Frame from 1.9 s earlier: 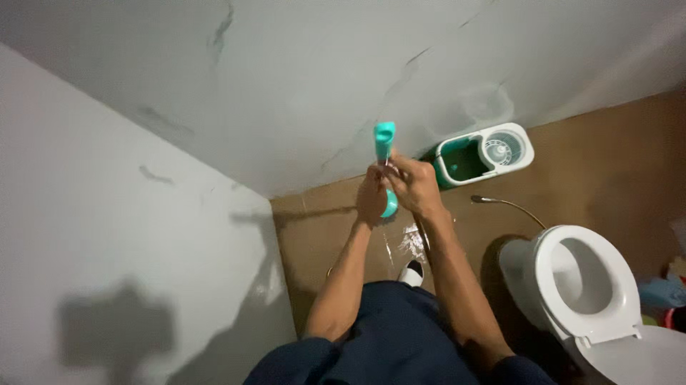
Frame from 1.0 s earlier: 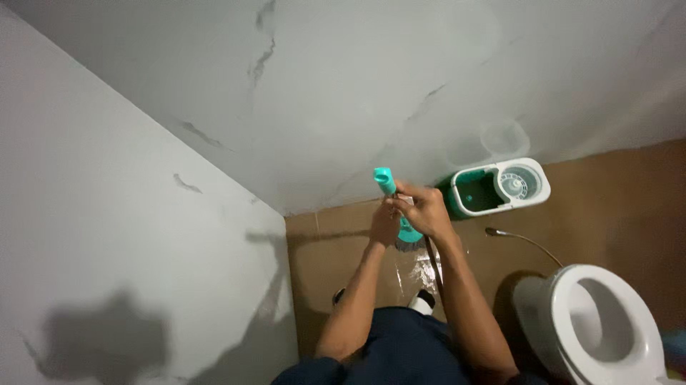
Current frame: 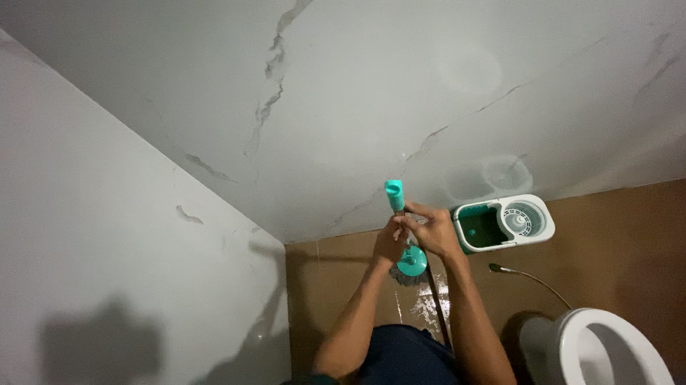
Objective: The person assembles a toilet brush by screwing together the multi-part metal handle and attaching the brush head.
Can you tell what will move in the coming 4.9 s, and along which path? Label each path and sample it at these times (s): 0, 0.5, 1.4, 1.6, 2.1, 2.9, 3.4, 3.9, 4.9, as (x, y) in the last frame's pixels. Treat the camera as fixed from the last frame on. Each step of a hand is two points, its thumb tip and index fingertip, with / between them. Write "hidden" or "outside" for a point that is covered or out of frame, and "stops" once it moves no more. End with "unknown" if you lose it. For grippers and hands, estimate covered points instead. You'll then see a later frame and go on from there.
spin mop with teal grip and round head: (403, 227) (405, 234) (385, 237) (347, 253) (269, 283) (396, 270) (455, 264) (383, 271) (304, 286)
left hand: (408, 224)/(404, 213) (411, 229)/(404, 220) (387, 236)/(382, 224) (352, 252)/(350, 240) (281, 282)/(278, 276) (401, 272)/(393, 262) (451, 266)/(447, 259) (394, 264)/(384, 249) (311, 283)/(310, 276)
right hand: (398, 221)/(400, 205) (403, 227)/(404, 211) (386, 237)/(383, 219) (345, 253)/(337, 234) (270, 288)/(265, 278) (412, 275)/(408, 265) (469, 264)/(477, 241) (374, 272)/(376, 249) (308, 289)/(302, 279)

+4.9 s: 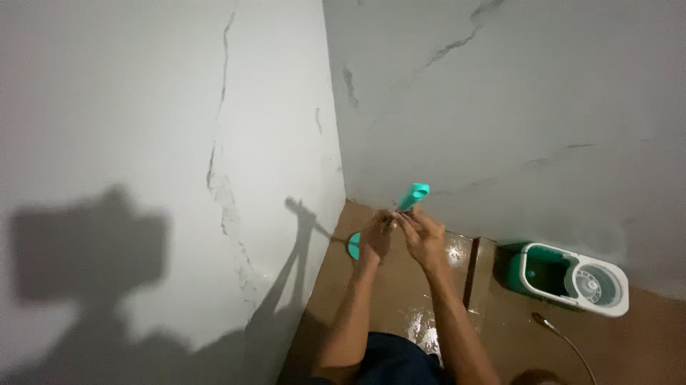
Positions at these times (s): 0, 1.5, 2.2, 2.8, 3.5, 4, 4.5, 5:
spin mop with teal grip and round head: (389, 219) (546, 266) (531, 210) (526, 223) outside outside (499, 319) (494, 243)
left hand: (392, 222)/(389, 218) (535, 267)/(530, 261) (517, 218)/(526, 213) (514, 235)/(523, 232) outside outside (485, 329)/(486, 333) (489, 252)/(493, 256)
right hand: (399, 219)/(399, 208) (563, 261)/(586, 242) (543, 203)/(555, 197) (534, 224)/(546, 213) outside outside (512, 302)/(529, 319) (496, 242)/(520, 244)

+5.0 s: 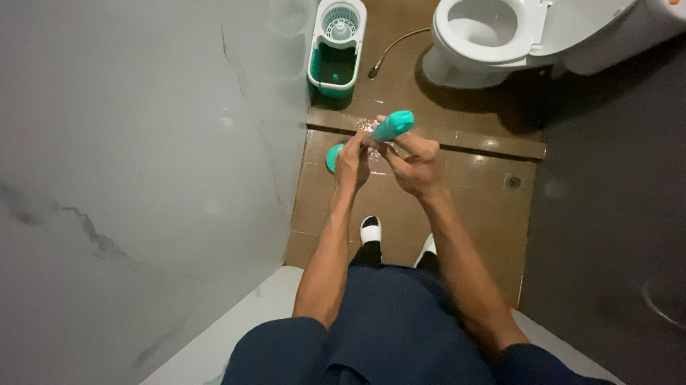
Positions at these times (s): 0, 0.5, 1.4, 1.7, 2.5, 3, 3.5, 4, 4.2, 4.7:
spin mop with teal grip and round head: (369, 142) (459, 161) (661, 206) (607, 197) (365, 166) (407, 174) (570, 197) outside (676, 214) (591, 195)
left hand: (370, 143)/(373, 138) (450, 162)/(451, 155) (622, 205)/(633, 205) (567, 200)/(576, 194) (360, 168)/(361, 157) (397, 174)/(399, 161) (527, 198)/(539, 183) (639, 224)/(658, 209) (621, 217)/(641, 201) (548, 195)/(565, 188)
right hand: (379, 147)/(381, 124) (492, 170)/(490, 149) outside (642, 198)/(658, 192) (377, 177)/(377, 159) (442, 179)/(438, 168) (637, 207)/(644, 199) outside outside (641, 193)/(655, 185)

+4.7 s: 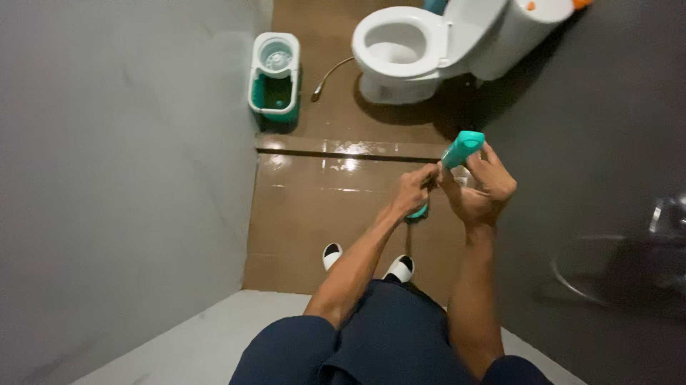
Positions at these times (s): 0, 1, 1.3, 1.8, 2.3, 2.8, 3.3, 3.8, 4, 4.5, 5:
spin mop with teal grip and round head: (438, 173) (289, 154) (343, 148) (507, 155) (550, 164) (520, 147) (373, 126) (240, 144) (246, 142) (360, 135) (491, 148)
left hand: (428, 182)/(438, 174) (293, 159)/(298, 149) (340, 156)/(347, 142) (475, 166)/(490, 153) (516, 176)/(536, 168) (492, 163)/(510, 148) (368, 140)/(375, 124) (256, 147)/(252, 138) (261, 144)/(260, 136) (360, 143)/(362, 131) (469, 158)/(480, 145)
right hand: (437, 161)/(454, 153) (293, 156)/(294, 142) (359, 144)/(365, 130) (543, 151)/(559, 139) (588, 161)/(602, 161) (550, 134)/(568, 131) (383, 110)/(393, 97) (232, 137)/(224, 122) (241, 132)/(231, 117) (378, 122)/(371, 108) (516, 128)/(530, 127)

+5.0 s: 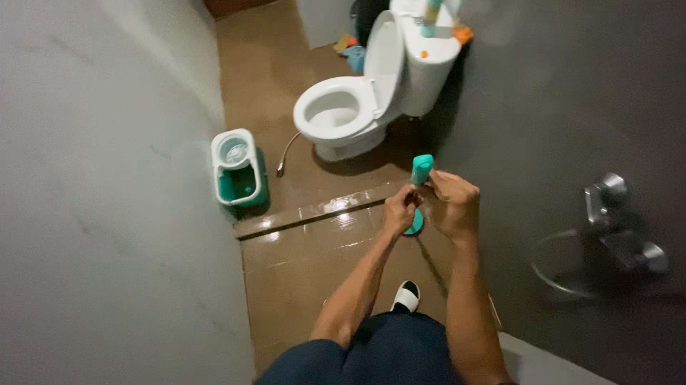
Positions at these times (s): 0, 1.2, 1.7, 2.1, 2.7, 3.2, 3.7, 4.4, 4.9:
spin mop with teal grip and round head: (416, 192) (244, 248) (199, 280) (267, 245) (432, 202) (452, 205) (337, 225) (221, 281) (301, 236)
left hand: (410, 200)/(415, 187) (254, 246)/(260, 240) (210, 277)/(224, 262) (283, 243)/(282, 234) (428, 211)/(433, 198) (439, 220)/(447, 204) (341, 236)/(344, 222) (238, 281)/(233, 271) (307, 245)/(310, 228)
right hand: (414, 180)/(426, 175) (222, 254)/(221, 238) (181, 285)/(170, 276) (265, 242)/(249, 233) (436, 196)/(444, 183) (446, 203)/(468, 194) (322, 225)/(335, 212) (207, 289)/(200, 277) (290, 235)/(292, 221)

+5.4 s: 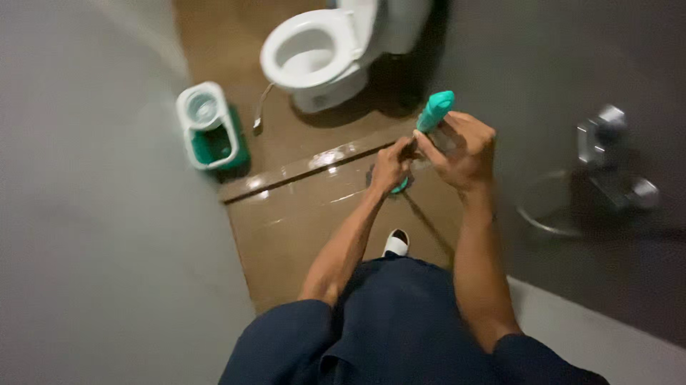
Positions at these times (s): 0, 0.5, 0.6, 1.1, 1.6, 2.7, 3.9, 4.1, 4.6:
spin mop with teal grip and round head: (414, 141) (451, 130) (451, 133) (479, 206) (512, 320) (459, 185) (513, 355) (503, 346) (433, 220)
left hand: (409, 154)/(414, 139) (443, 140)/(454, 132) (441, 148)/(447, 140) (462, 207)/(474, 205) (498, 316)/(509, 317) (448, 187)/(459, 177) (497, 334)/(513, 337) (490, 335)/(504, 335) (422, 218)/(437, 216)
right hand: (419, 131)/(431, 123) (461, 129)/(477, 117) (459, 131)/(473, 121) (493, 214)/(505, 214) (530, 342)/(555, 356) (468, 196)/(482, 198) outside (516, 374)/outside (433, 217)/(447, 221)

